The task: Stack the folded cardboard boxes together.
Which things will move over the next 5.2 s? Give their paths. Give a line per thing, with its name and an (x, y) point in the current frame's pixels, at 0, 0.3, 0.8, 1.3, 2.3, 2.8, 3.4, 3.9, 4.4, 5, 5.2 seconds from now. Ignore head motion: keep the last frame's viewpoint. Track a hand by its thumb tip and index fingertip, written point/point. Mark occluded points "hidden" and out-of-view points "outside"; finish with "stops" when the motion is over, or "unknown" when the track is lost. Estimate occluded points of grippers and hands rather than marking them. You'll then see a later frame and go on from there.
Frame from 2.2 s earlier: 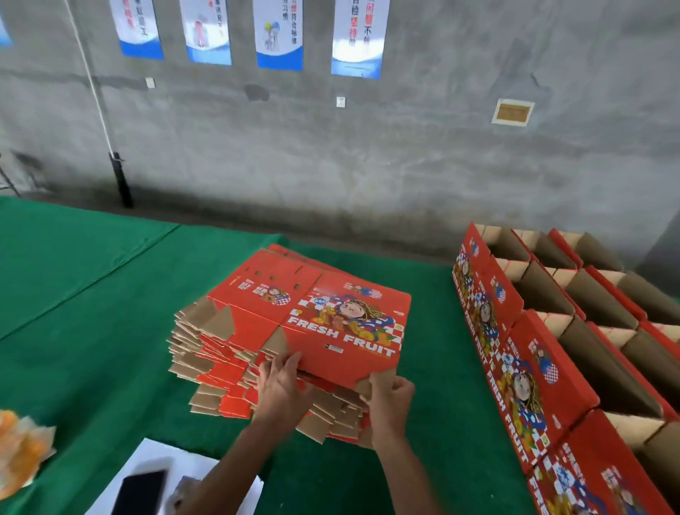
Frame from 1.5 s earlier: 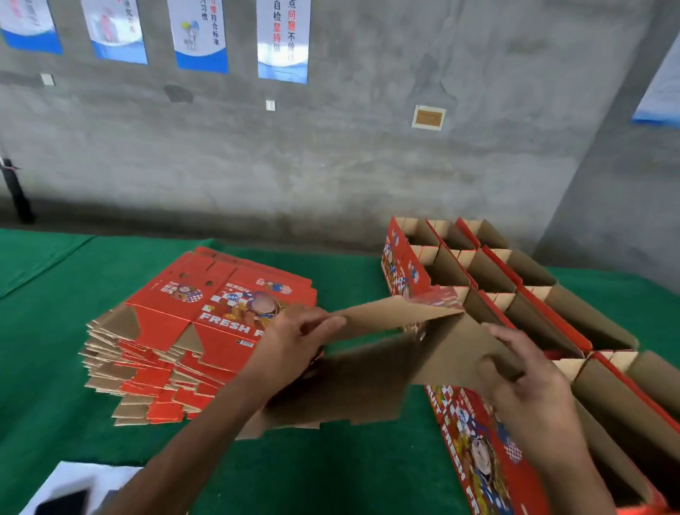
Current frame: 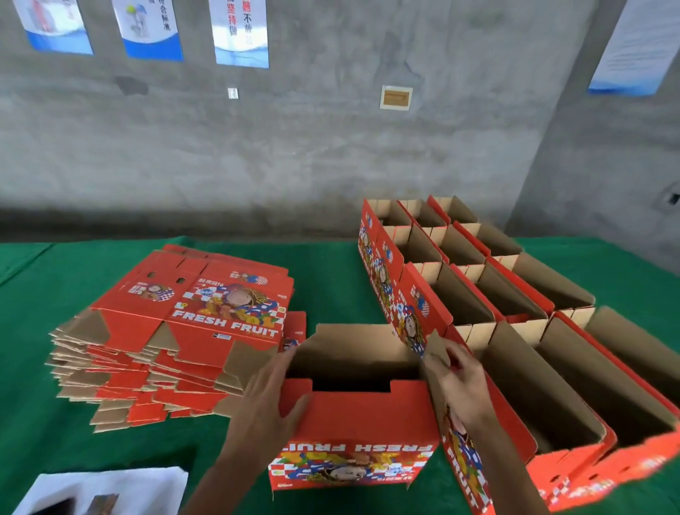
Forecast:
red fruit cardboard box: (351, 409) (361, 413) (364, 427) (368, 445) (405, 361) (410, 358) (387, 303) (390, 299) stops
red fruit cardboard box: (197, 306) (197, 306) (197, 306) (197, 306) (197, 306) (197, 306) (197, 306) (202, 305) (247, 312) (355, 332) (332, 351)
left hand: (311, 393)/(295, 351) (321, 383)/(316, 353) (300, 359)/(308, 370) (356, 398)/(319, 358) (337, 343)/(349, 350) unknown
right hand: (427, 357)/(427, 340) (419, 369)/(412, 354) (406, 376)/(390, 372) (384, 389)/(399, 379) (405, 375)/(405, 332) (380, 442)/(389, 397) (379, 376)/(382, 348) (252, 366)/(256, 369) (320, 340)/(323, 321) (424, 353)/(411, 333) (488, 314)/(471, 297)

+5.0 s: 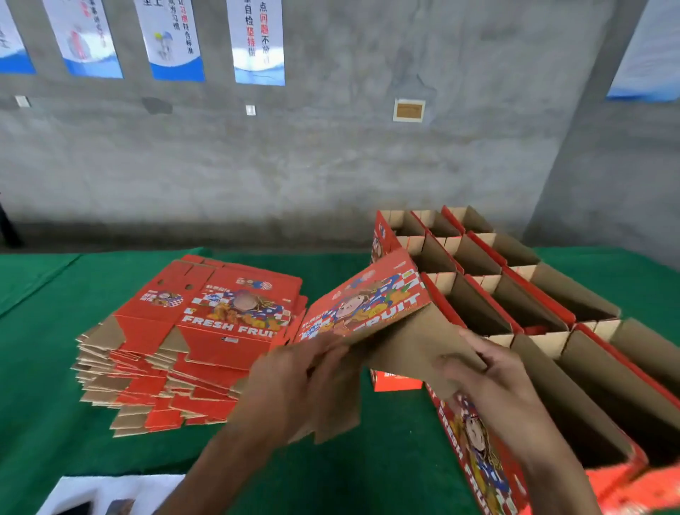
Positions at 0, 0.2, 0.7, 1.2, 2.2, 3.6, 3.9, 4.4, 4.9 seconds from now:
red fruit cardboard box: (367, 340) (344, 359) (350, 423) (367, 428) (356, 427) (360, 424) (361, 426) (361, 439) (387, 390)
left hand: (342, 352)/(342, 343) (351, 295)/(320, 303) (367, 337)/(354, 339) (321, 372)/(305, 376) (280, 386)/(278, 339) (352, 397)/(321, 350) (343, 376)/(313, 354) (328, 389)/(308, 374) (319, 368)/(315, 384)
right hand: (437, 362)/(423, 341) (500, 322)/(483, 305) (422, 367)/(429, 326) (450, 404)/(448, 387) (404, 388)/(415, 356) (383, 393)/(388, 356) (386, 372)/(402, 353) (431, 414)/(423, 439) (457, 385)/(447, 353)

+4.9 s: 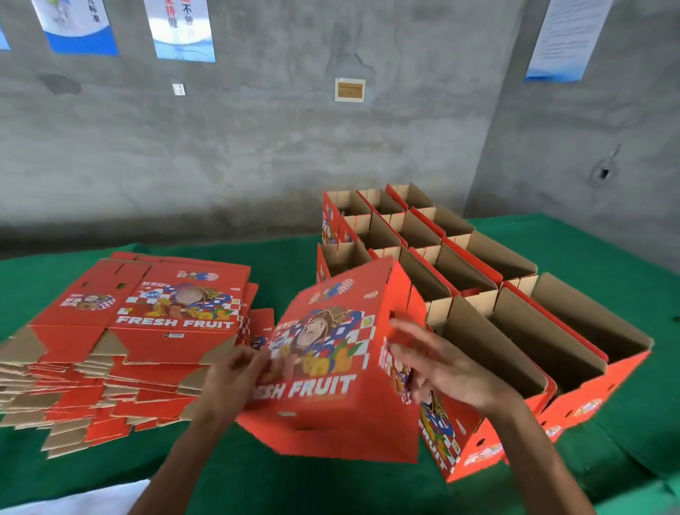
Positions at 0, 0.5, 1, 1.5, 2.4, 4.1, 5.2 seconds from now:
red fruit cardboard box: (342, 260) (342, 260) (342, 260) (343, 242) (329, 241) stops
red fruit cardboard box: (335, 361) (390, 378) (388, 351) (373, 305) (360, 295) stops
red fruit cardboard box: (143, 308) (143, 308) (143, 308) (143, 308) (155, 314) (325, 410) (344, 412)
left hand: (268, 350)/(266, 367) (357, 380)/(358, 364) (385, 371)/(367, 359) (362, 314)/(348, 306) (202, 363)/(178, 336) (297, 347)/(300, 311) (258, 407)/(282, 400)
right hand: (396, 346)/(388, 319) (396, 457)/(382, 420) (384, 453)/(389, 416) (370, 375)/(370, 341) (214, 360)/(226, 360) (399, 368)/(400, 368) (418, 368)/(416, 368)

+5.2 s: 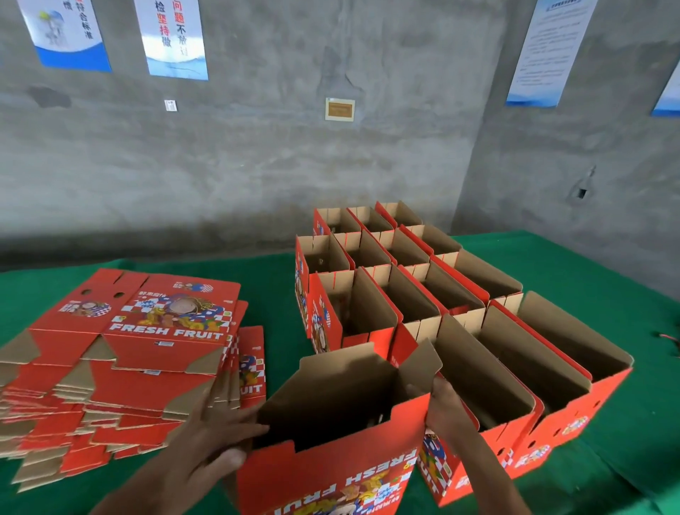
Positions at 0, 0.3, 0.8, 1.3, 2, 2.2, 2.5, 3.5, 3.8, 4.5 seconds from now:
red fruit cardboard box: (335, 435) (334, 438) (328, 441) (320, 443) (332, 448) (333, 450) (335, 450) (251, 414) (289, 457) (386, 459)
left hand: (248, 433)/(273, 425) (256, 404)/(267, 397) (263, 427)/(242, 357) (254, 434)/(201, 387) (278, 401)/(265, 366) (314, 425)/(277, 375) (308, 392)/(272, 372) (198, 398)/(237, 386) (246, 425)/(259, 404) (357, 497)/(340, 446)
right hand: (409, 389)/(407, 389) (412, 385)/(408, 387) (385, 421)/(372, 396) (370, 410)/(363, 358) (373, 399)/(372, 384) (360, 415)/(380, 377) (379, 370)/(400, 369) (262, 404)/(320, 342) (356, 394)/(335, 412) (460, 463)/(429, 490)

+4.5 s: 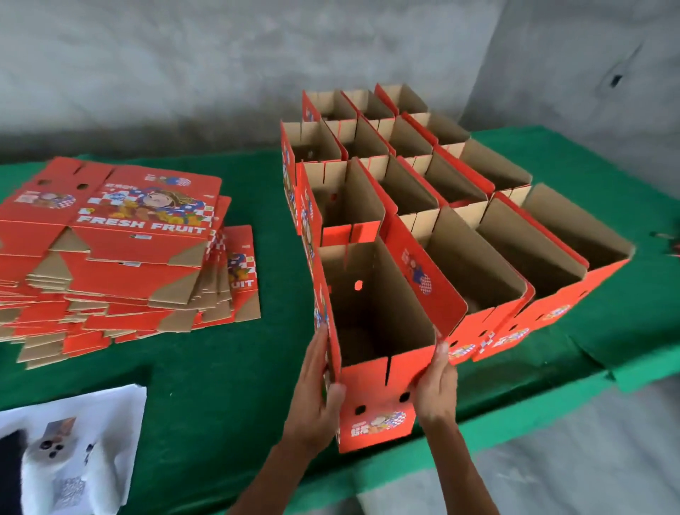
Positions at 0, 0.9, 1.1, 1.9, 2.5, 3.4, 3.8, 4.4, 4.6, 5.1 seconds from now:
red fruit cardboard box: (310, 147) (310, 147) (310, 147) (310, 147) (310, 147) (310, 147) (310, 147) (307, 130) (306, 125) (300, 114)
red fruit cardboard box: (338, 207) (338, 207) (338, 207) (338, 207) (338, 207) (338, 207) (338, 207) (330, 174) (325, 167) (318, 152)
red fruit cardboard box: (370, 334) (384, 284) (382, 283) (375, 279) (378, 286) (363, 288) (363, 288) (362, 269) (355, 255) (353, 226)
left hand: (341, 369)/(326, 328) (393, 344)/(347, 304) (387, 347)/(345, 310) (379, 346)/(338, 317) (328, 245)/(316, 229) (305, 226)/(301, 225) (306, 210)/(301, 214) (306, 200)/(304, 204) (316, 204)/(306, 214) (345, 239)/(328, 225)
right hand: (443, 340)/(411, 364) (402, 337)/(428, 325) (406, 330)/(425, 319) (392, 328)/(415, 315) (411, 310)/(422, 304) (410, 330)/(404, 290) (384, 343)/(412, 294) (390, 321)/(413, 281) (392, 296)/(403, 270) (378, 239)/(390, 252)

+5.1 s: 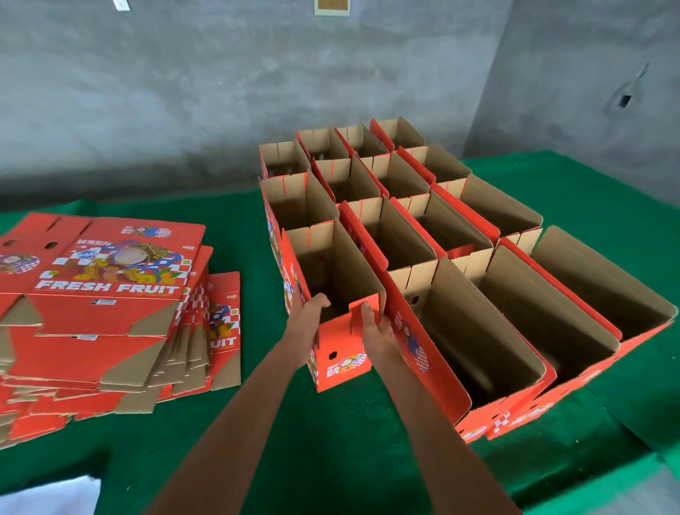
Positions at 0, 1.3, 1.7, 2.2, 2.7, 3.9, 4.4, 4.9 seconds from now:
red fruit cardboard box: (297, 204) (294, 190) stops
red fruit cardboard box: (331, 295) (297, 263) stops
red fruit cardboard box: (93, 269) (93, 269) (93, 269) (102, 276) (158, 286) (217, 339) (277, 415) (259, 424)
left hand: (328, 302)/(310, 283) (109, 373)/(45, 355) (68, 384)/(65, 350) (101, 398)/(99, 353) outside outside outside (33, 461)/(79, 410)
right hand: (366, 302)/(384, 311) (146, 378)/(161, 364) (133, 367)/(159, 364) (154, 318)/(168, 334) (220, 317)/(224, 318) (327, 266)/(311, 255) (386, 300)/(378, 297) (366, 312)/(362, 301)

